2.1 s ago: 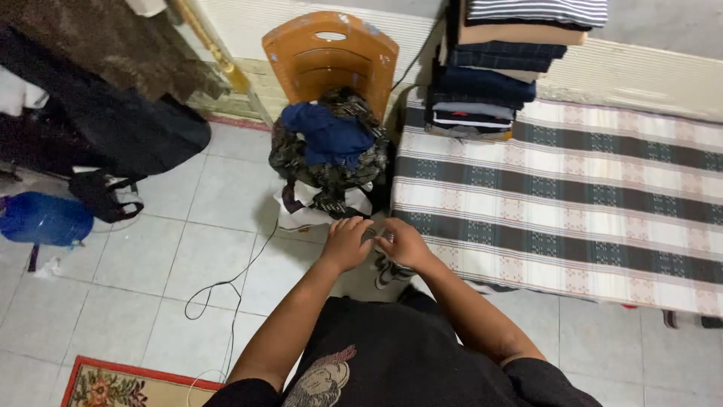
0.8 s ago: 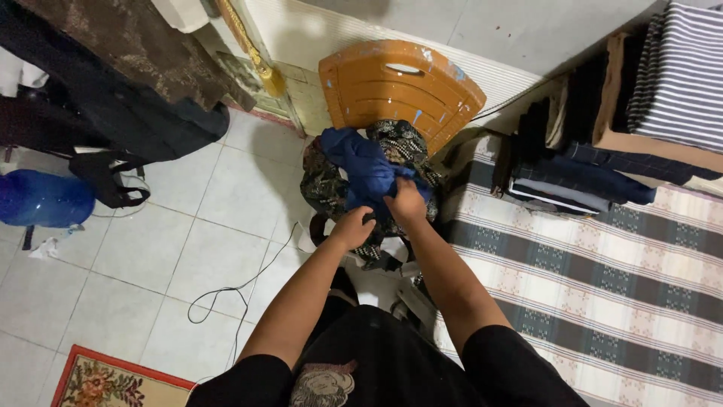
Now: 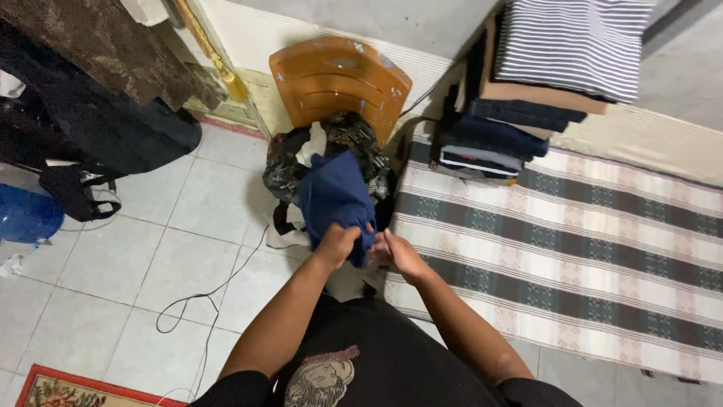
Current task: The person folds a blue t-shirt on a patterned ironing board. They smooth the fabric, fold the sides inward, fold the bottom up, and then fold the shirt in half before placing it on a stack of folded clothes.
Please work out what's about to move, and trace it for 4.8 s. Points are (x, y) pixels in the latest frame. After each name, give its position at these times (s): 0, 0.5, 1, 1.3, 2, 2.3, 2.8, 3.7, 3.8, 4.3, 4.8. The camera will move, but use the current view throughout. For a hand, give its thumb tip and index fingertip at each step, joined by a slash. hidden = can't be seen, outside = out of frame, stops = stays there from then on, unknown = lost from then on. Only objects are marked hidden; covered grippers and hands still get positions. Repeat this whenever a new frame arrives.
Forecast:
blue t-shirt: (337, 201) (395, 287) (410, 318) (417, 339) (554, 372) (608, 372) (658, 347) outside outside (718, 331) (691, 335)
left hand: (363, 232)/(367, 226) (390, 307)/(393, 292) (390, 299)/(401, 295) (401, 312)/(407, 316) (585, 378)/(587, 356) (637, 342)/(640, 336) (693, 333)/(684, 316) outside outside outside outside
right hand: (383, 228)/(369, 240) (403, 263)/(403, 261) (422, 285)/(423, 287) (445, 320)/(448, 303) (594, 346)/(573, 340) (638, 372)/(639, 366) (704, 331)/(702, 334) outside outside outside outside

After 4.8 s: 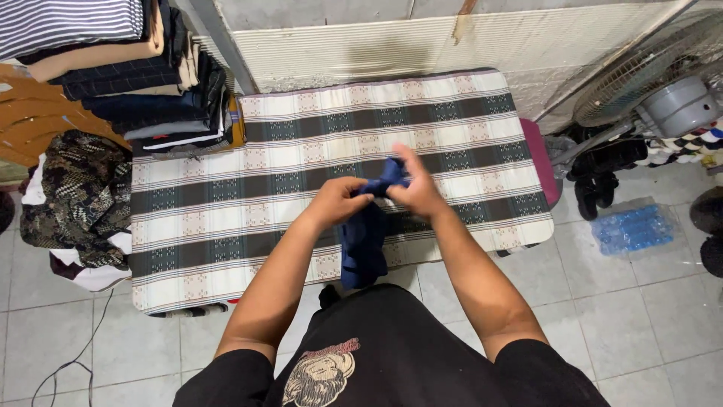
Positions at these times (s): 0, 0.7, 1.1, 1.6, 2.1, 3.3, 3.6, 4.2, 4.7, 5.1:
blue t-shirt: (366, 226) (387, 203) (401, 188) (396, 209) (392, 212) (356, 207) (364, 210) (378, 208) (382, 212) (390, 206)
left hand: (372, 197)/(372, 187) (340, 179)/(335, 174) (362, 157)/(358, 128) (378, 174)/(379, 169) (386, 185)/(388, 177) (311, 187)/(330, 179) (358, 204)/(351, 167) (348, 178)/(345, 168) (381, 169)/(381, 166) (378, 183)/(361, 159)
right hand: (387, 191)/(394, 147) (468, 132)/(466, 121) (437, 133)/(433, 125) (425, 190)/(425, 192) (416, 184)/(401, 174) (377, 215)/(377, 202) (377, 207)/(379, 199) (409, 186)/(403, 185) (401, 211)/(397, 199) (410, 171)/(407, 175)

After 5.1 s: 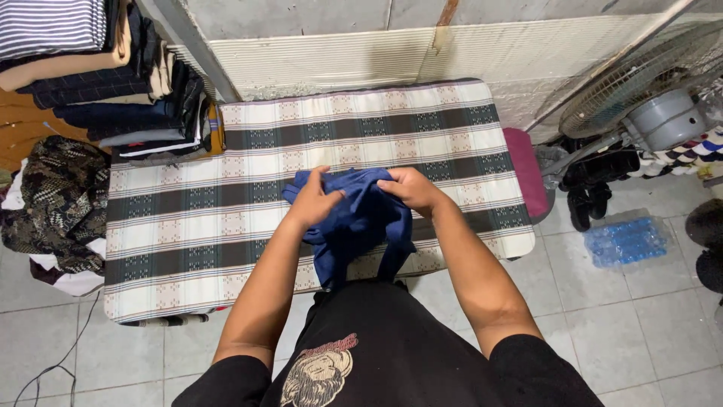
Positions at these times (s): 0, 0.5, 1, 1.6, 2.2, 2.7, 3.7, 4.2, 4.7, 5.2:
blue t-shirt: (356, 218) (345, 222) (346, 213) (338, 218) (330, 216) (336, 218) (357, 216) (354, 211) (388, 203) (431, 191)
left hand: (344, 194)/(329, 170) (355, 164)/(358, 168) (333, 166)/(339, 160) (341, 201)/(342, 171) (326, 198)/(314, 191) (357, 211)/(351, 207) (345, 177)/(339, 183) (316, 173)/(316, 181) (354, 202)/(346, 198) (343, 167)/(342, 173)
right hand: (374, 183)/(371, 188) (378, 168)/(386, 170) (363, 210)/(361, 198) (349, 220)/(338, 177) (344, 221)/(345, 214) (363, 220)/(355, 209) (405, 207)/(407, 206) (433, 193)/(425, 187) (499, 159)/(497, 156) (555, 154)/(550, 156)

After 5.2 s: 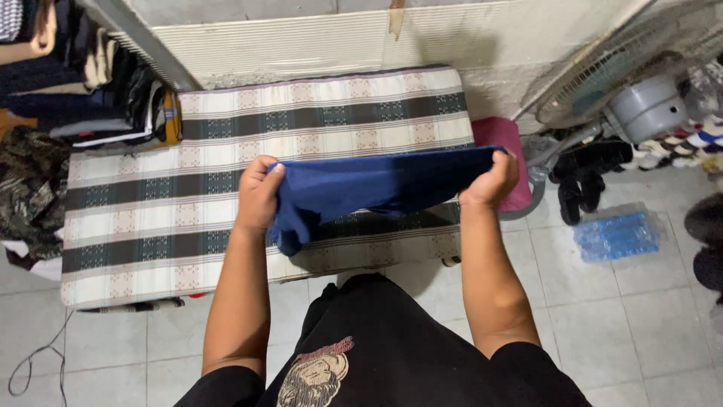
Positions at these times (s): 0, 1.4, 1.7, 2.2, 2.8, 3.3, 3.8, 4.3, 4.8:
blue t-shirt: (367, 190) (369, 162) (367, 153) (366, 145) (359, 152) (358, 160) (361, 163) stops
left hand: (276, 165)/(275, 171) (312, 105)/(309, 114) (312, 95)/(307, 103) (323, 101)/(311, 88) (345, 217)/(347, 208) (335, 223)/(337, 220) (371, 235)/(372, 223) (379, 231)/(378, 233) (359, 239)/(359, 235)
right hand: (498, 152)/(493, 154) (435, 96)/(439, 99) (424, 86)/(433, 91) (425, 97)/(443, 84) (415, 219)/(414, 209) (424, 234)/(426, 234) (436, 232)/(435, 232) (445, 233)/(447, 237) (441, 243)/(445, 243)

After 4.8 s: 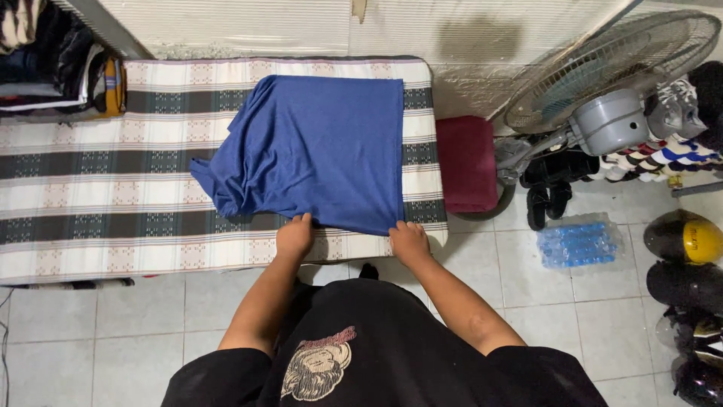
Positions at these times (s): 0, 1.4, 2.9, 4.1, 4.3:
blue t-shirt: (319, 154) (301, 152) (294, 157) (287, 147) (288, 150)
left hand: (306, 228)/(307, 224) (223, 201)/(220, 199) (223, 214)/(223, 214) (204, 192)/(205, 167) (212, 190)/(212, 178)
right hand: (391, 238)/(395, 238) (280, 220)/(275, 210) (237, 243)/(240, 217) (235, 195)/(236, 202) (235, 186)/(242, 189)

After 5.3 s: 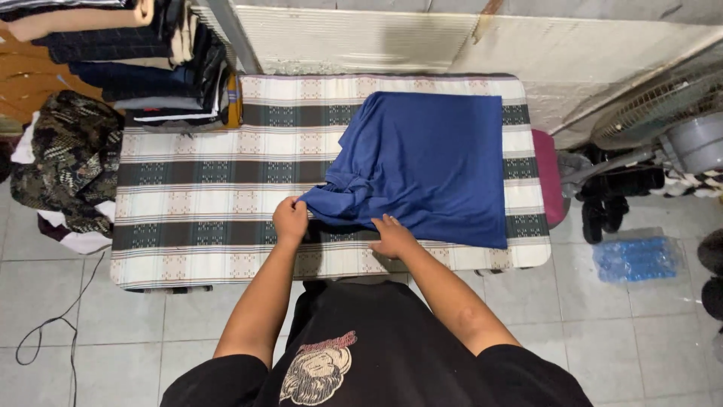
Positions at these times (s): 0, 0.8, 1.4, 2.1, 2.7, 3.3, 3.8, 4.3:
blue t-shirt: (418, 170) (417, 173) (418, 175) (420, 172) (404, 172) (399, 177) (392, 177) (401, 165)
left hand: (301, 205)/(305, 202) (319, 256)/(308, 257) (336, 276)/(329, 269) (338, 225)/(333, 229) (290, 222)/(290, 225) (286, 228)/(281, 228) (287, 208)/(289, 210) (309, 173)/(307, 175)
right hand: (369, 245)/(373, 220) (373, 252)/(373, 228) (373, 251)/(373, 227) (382, 253)/(378, 229) (391, 232)/(394, 235) (393, 243)/(397, 241) (358, 223)/(364, 223) (352, 200)/(354, 196)

